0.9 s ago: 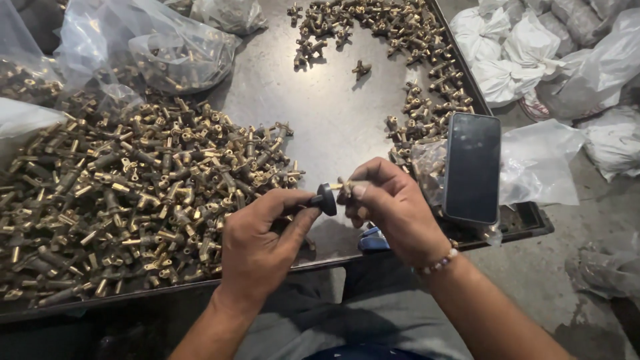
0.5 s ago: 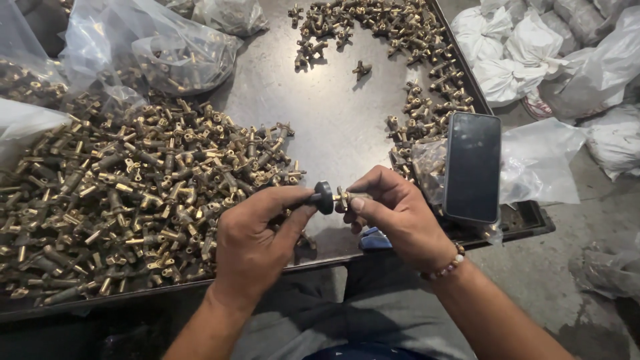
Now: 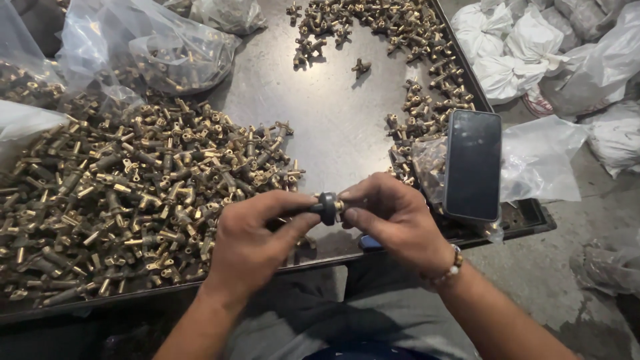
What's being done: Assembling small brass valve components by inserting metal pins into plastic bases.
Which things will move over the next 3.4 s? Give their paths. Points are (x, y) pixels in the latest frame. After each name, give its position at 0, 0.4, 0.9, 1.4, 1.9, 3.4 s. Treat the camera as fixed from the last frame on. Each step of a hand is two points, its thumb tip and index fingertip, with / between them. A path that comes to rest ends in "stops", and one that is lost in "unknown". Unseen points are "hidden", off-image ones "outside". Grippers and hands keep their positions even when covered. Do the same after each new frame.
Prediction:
black plastic knob: (326, 208) (326, 210) (286, 196) (310, 212) (322, 200) (267, 191)
brass valve component: (343, 206) (346, 209) (330, 130) hidden hidden hidden
brass valve component: hidden hidden (372, 185) (372, 172) (354, 197) (351, 161)
left hand: (314, 219)/(314, 202) (313, 224)/(313, 206) (276, 208)/(269, 193) (301, 225)/(296, 210) (314, 208)/(311, 193) (258, 205)/(247, 187)
right hand: (351, 217)/(349, 203) (349, 213)/(344, 205) (376, 148)/(362, 115) (381, 180)/(385, 171) (365, 204)/(357, 195) (363, 173)/(356, 158)

